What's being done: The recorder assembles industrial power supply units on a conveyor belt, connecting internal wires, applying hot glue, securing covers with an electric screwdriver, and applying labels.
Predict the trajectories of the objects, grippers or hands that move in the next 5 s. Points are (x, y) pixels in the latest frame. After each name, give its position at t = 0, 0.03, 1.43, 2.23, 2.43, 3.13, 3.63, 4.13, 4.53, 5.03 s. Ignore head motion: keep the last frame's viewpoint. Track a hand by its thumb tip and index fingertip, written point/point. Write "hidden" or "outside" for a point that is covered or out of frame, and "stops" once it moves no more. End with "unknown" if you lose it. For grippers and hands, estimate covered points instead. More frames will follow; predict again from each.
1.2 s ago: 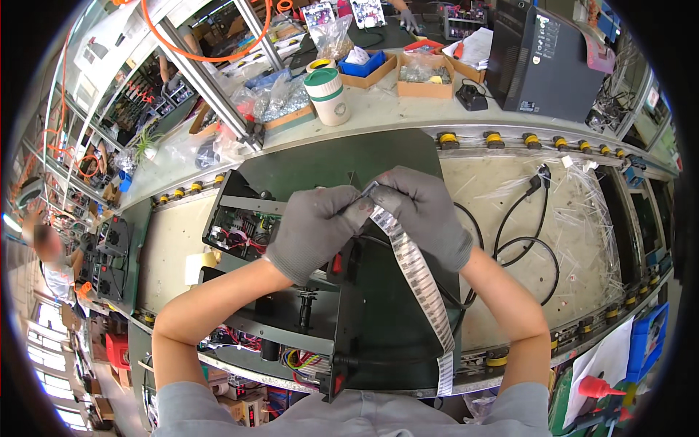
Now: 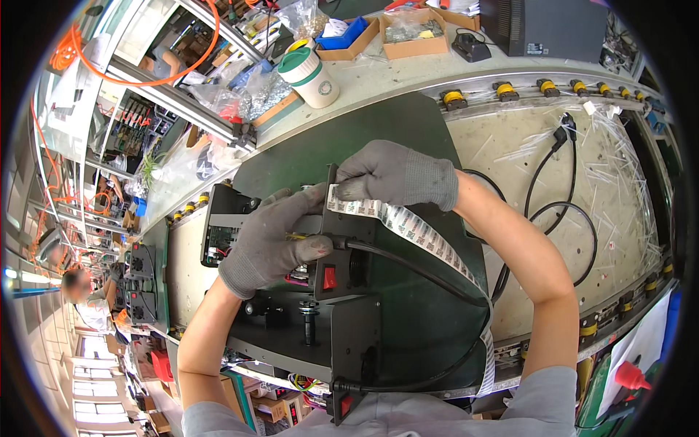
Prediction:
long strip of silver labels: (428, 239) (429, 239) (436, 327) (432, 362) (433, 356) (431, 348) (456, 346) (641, 249) (606, 293) (562, 269)
open power supply unit with black cord: (297, 344) (297, 344) (297, 344) (297, 344) (297, 344) (297, 344) (297, 344) (297, 344) (308, 314) (329, 324)
dark green conveyor pallet: (349, 251) (349, 251) (349, 251) (349, 251) (349, 251) (349, 251) (349, 251) (349, 251) (366, 257) (341, 270)
left hand: (335, 252)/(327, 189) (335, 253)/(327, 190) (360, 301)/(345, 277) (344, 349)/(337, 321) (351, 394)/(329, 305) (348, 396)/(324, 306) (346, 387)/(322, 303) (184, 320)/(186, 305) (259, 318)/(251, 304) (249, 318)/(256, 305)
right hand: (344, 197)/(337, 190) (344, 196)/(337, 190) (374, 278)/(374, 263) (360, 324)/(361, 315) (361, 330)/(362, 324) (346, 323)/(351, 317) (433, 297)/(424, 292) unknown

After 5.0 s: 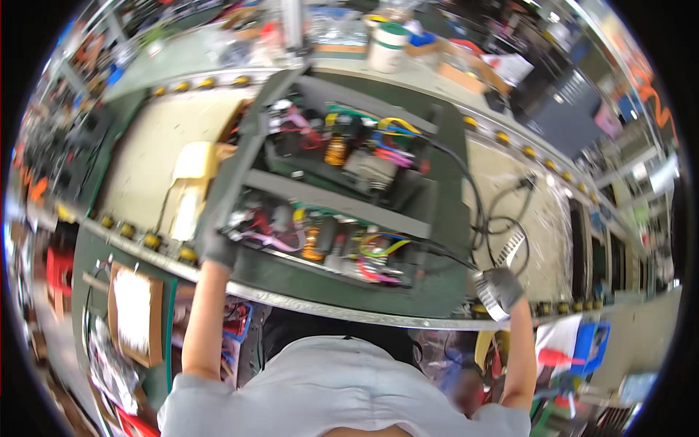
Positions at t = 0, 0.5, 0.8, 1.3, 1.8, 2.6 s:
open power supply unit with black cord: (341, 142) (390, 155) (444, 157) (455, 155) (448, 155) (448, 155)
open power supply unit with black cord: (322, 235) (380, 235) (422, 239) (407, 235) (407, 210) (407, 210)
dark green conveyor pallet: (341, 194) (345, 199) (381, 208) (382, 202) (387, 191) (387, 191)
left hand: (217, 212)/(230, 201) (294, 205)/(304, 204) (369, 129)/(363, 133) (412, 138)/(412, 139) (272, 132)/(277, 128) (281, 112)/(277, 111)
right hand: (489, 284)/(487, 281) (568, 238)/(564, 229) (498, 204)/(494, 196) (396, 229)/(381, 220) (389, 269)/(384, 266) (538, 183)/(537, 174)

